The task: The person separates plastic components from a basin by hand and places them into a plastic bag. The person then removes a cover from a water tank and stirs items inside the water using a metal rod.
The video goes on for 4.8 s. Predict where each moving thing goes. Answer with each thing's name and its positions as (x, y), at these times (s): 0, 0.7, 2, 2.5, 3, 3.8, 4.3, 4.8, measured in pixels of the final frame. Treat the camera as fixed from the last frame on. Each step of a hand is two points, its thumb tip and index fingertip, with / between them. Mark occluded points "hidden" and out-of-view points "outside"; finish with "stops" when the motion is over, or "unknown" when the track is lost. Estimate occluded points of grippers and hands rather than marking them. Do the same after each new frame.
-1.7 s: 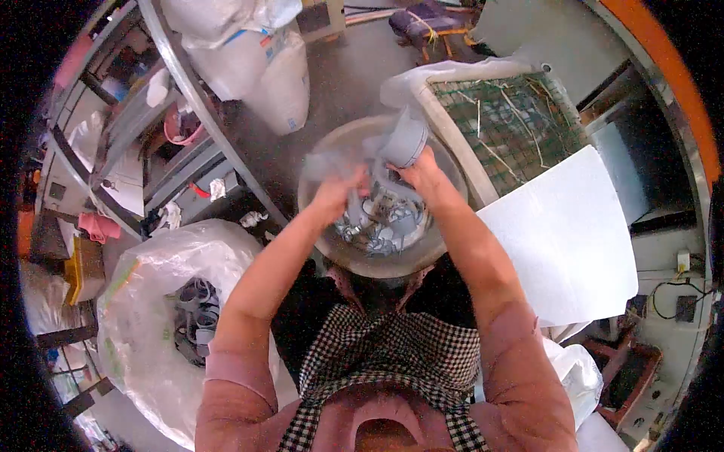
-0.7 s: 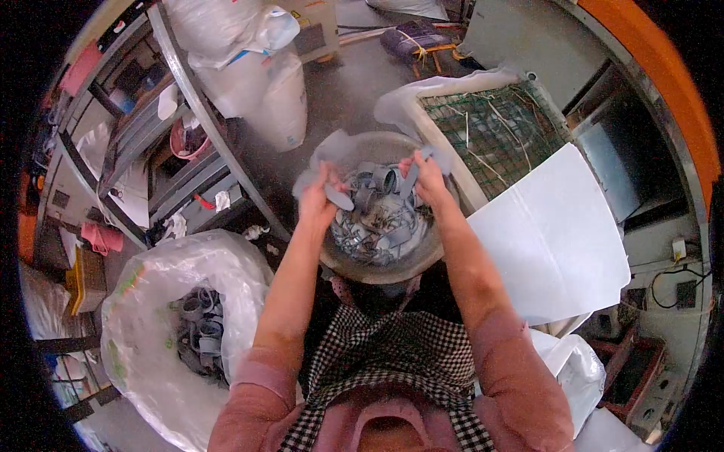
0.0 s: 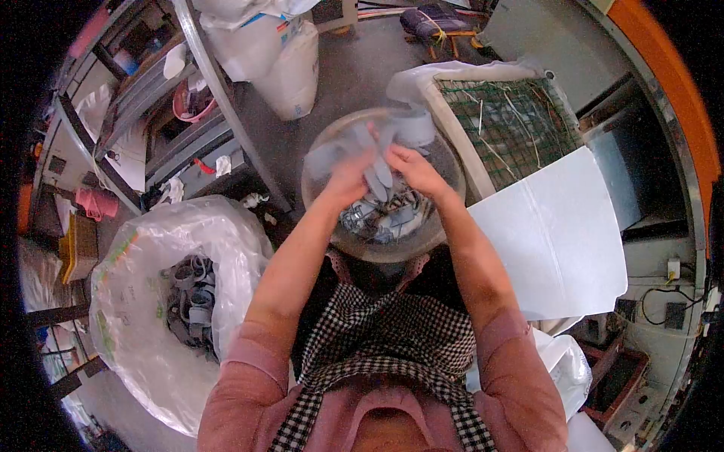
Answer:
bunch of grey plastic handled parts: hidden hidden (364, 166) (364, 166) (372, 172) (376, 153) (391, 142) (388, 143)
left hand: (373, 148)/(378, 132) (402, 203)/(398, 177) (320, 201)/(320, 200) (346, 182)/(343, 182) (372, 196)/(361, 196) (371, 150)/(373, 152) (397, 149)/(398, 143) (399, 151)/(397, 140)
right hand: (388, 151)/(378, 145) (377, 170)/(386, 129) (409, 196)/(409, 187) (403, 196)/(406, 185) (399, 187)/(403, 183) (406, 150)/(403, 155) (390, 180)/(406, 144) (409, 140)/(399, 132)

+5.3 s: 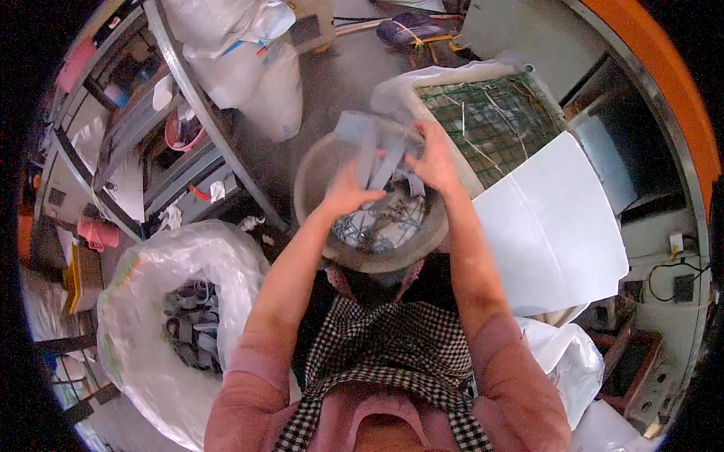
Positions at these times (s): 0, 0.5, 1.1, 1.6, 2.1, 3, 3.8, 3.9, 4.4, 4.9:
bunch of grey plastic handled parts: (373, 145) (371, 142) (376, 155) (373, 152) (377, 137) (397, 153) (357, 145) (354, 149) (159, 303) hidden
bunch of grey plastic handled parts: (404, 176) (404, 176) (404, 176) (404, 176) hidden hidden hidden hidden (394, 176) (390, 182)
left hand: (380, 190)/(380, 151) (395, 214)/(393, 185) (389, 213)/(389, 191) (336, 146)/(339, 146) (335, 143)/(340, 144) (371, 157)/(373, 156) (388, 168)/(386, 162) (385, 171)/(385, 169) (160, 307)/(154, 297) (323, 198)/(321, 187)
right hand: (407, 147)/(419, 125) (391, 173)/(403, 138) (390, 178)/(394, 155) (433, 150)/(446, 145) (394, 161)/(414, 136) (401, 160)/(421, 146) (399, 160)/(397, 164) (399, 162)/(399, 162) (421, 161)/(421, 164) (411, 169)/(409, 158)

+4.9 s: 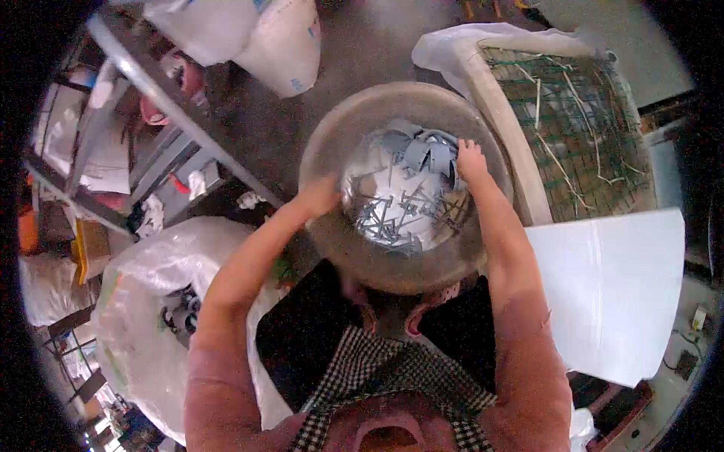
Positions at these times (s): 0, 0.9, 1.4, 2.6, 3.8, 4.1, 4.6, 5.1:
bunch of grey plastic handled parts: (428, 154) (426, 187) (386, 209) (324, 178) (390, 172) (416, 194) (420, 189) (412, 209)
left hand: (337, 194)/(335, 177) (347, 156)/(352, 167) (370, 187)/(383, 186) (330, 187)/(331, 193) (406, 248)/(391, 227) (409, 236)/(414, 220) (382, 219)/(409, 187) (395, 228)/(421, 195)
right hand: (462, 160)/(462, 143) (440, 184)/(447, 169) (422, 191)/(422, 197) (408, 141)/(404, 129) (516, 199)/(498, 177) (447, 220)/(458, 197) (453, 221)/(473, 179) (447, 212)/(454, 187)

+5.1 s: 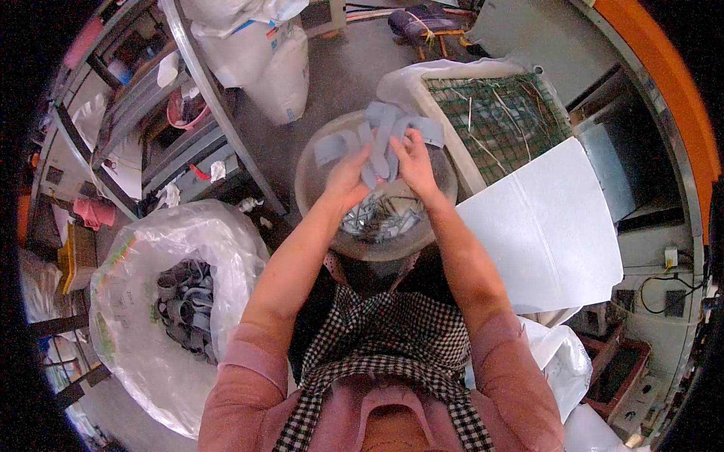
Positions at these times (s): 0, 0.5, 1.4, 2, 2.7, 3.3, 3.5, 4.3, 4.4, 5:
white foam cover board: (545, 232) (545, 232) (545, 232) (545, 232) (538, 237) (512, 238) (508, 218) (494, 241) (494, 242) (503, 241)
long metal rod: hidden hidden hidden hidden hidden (613, 331) (613, 331) (563, 259) (561, 263) (570, 272)
bunch of grey plastic handled parts: (377, 141) (371, 145) (347, 131) (170, 315) hidden hidden hidden hidden hidden hidden
grey plastic ring with curved handle: hidden hidden hidden hidden hidden (558, 237) (558, 237) (558, 237) (558, 237) (568, 223)
left hand: (369, 142)/(380, 133) (368, 144)/(376, 138) (357, 165)/(352, 149) (159, 310)/(165, 308) (396, 228)/(398, 210) (578, 212)/(579, 215) (574, 204)/(573, 206) (567, 218)/(570, 214) stops
right hand: (393, 137)/(396, 132) (377, 160)/(386, 136) (421, 139)/(423, 142) (450, 159)/(447, 153) (612, 277)/(624, 273) (596, 311)/(595, 304) (570, 303)/(570, 294) (529, 246)/(531, 239) (526, 247)/(525, 242) (530, 296)/(532, 295)

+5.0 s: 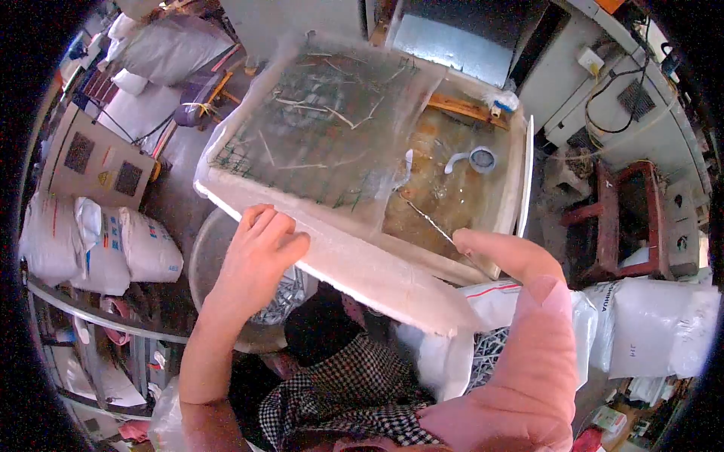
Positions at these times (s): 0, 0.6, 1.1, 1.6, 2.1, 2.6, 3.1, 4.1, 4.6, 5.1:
long metal rod: (441, 229) (456, 227) (549, 287) (482, 264) (519, 263) (457, 228) (613, 302) (557, 288) (486, 230) (502, 215)
grey plastic ring with curved handle: (402, 172) (380, 173) (408, 213) hidden hidden hidden hidden hidden hidden hidden
grey plastic ring with curved handle: (476, 159) (476, 159) (476, 159) (476, 159) (476, 159) (476, 159) (476, 159) (443, 187) hidden hidden
left hand: (291, 256)/(297, 241) (290, 262)/(300, 252) (287, 266)/(301, 258) (293, 265)/(299, 258) (297, 270)/(303, 257) (296, 268)/(303, 258) (292, 262)/(304, 255) (289, 271)/(298, 264) (286, 276)/(293, 266) (289, 270)/(297, 260)
right hand: (453, 258)/(459, 252) (479, 238)/(474, 232) (585, 259)/(584, 245) (499, 227)/(498, 217) (563, 258)/(562, 247) (482, 209)/(479, 201) (657, 292)/(655, 279) (589, 264)/(589, 254) (539, 223)/(537, 216) (543, 218)/(543, 212)

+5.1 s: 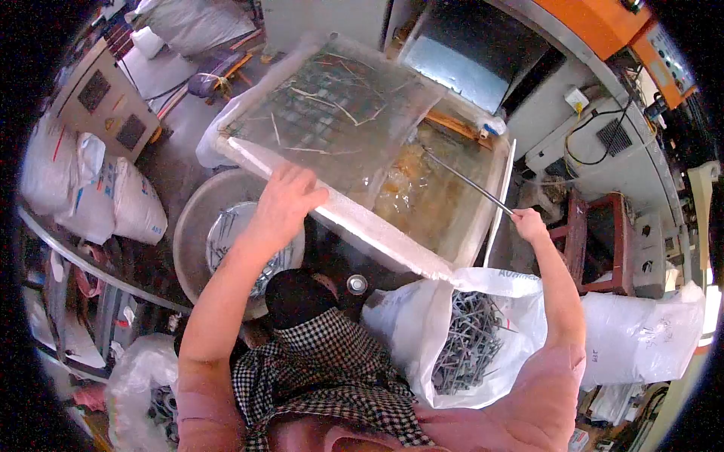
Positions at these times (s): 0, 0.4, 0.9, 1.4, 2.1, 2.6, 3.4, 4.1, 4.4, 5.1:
white foam cover board: (342, 217) (343, 215) (339, 211) (343, 211) (345, 213) (338, 217) (345, 194) (344, 188) (345, 190) (321, 213)
long metal rod: (481, 190) (449, 171) (460, 172) (429, 170) (439, 178) (440, 173) (466, 206) hidden hidden (447, 166)
left hand: (313, 203)/(320, 196) (310, 202)/(313, 195) (311, 203)/(318, 193) (313, 205)/(322, 194) (317, 207)/(325, 195) (311, 212)/(323, 196) (361, 190)/(365, 169) (363, 186)/(364, 166) (361, 181)/(370, 149) (265, 278)/(259, 249)
right hand: (514, 216)/(514, 212) (475, 196)/(477, 192) (500, 199)/(500, 193) (457, 191)/(458, 187) (482, 202)/(482, 196) (484, 194)/(484, 189) (476, 214)/(476, 207) (445, 206)/(443, 200) (467, 205)/(469, 200) (482, 162)/(485, 163)

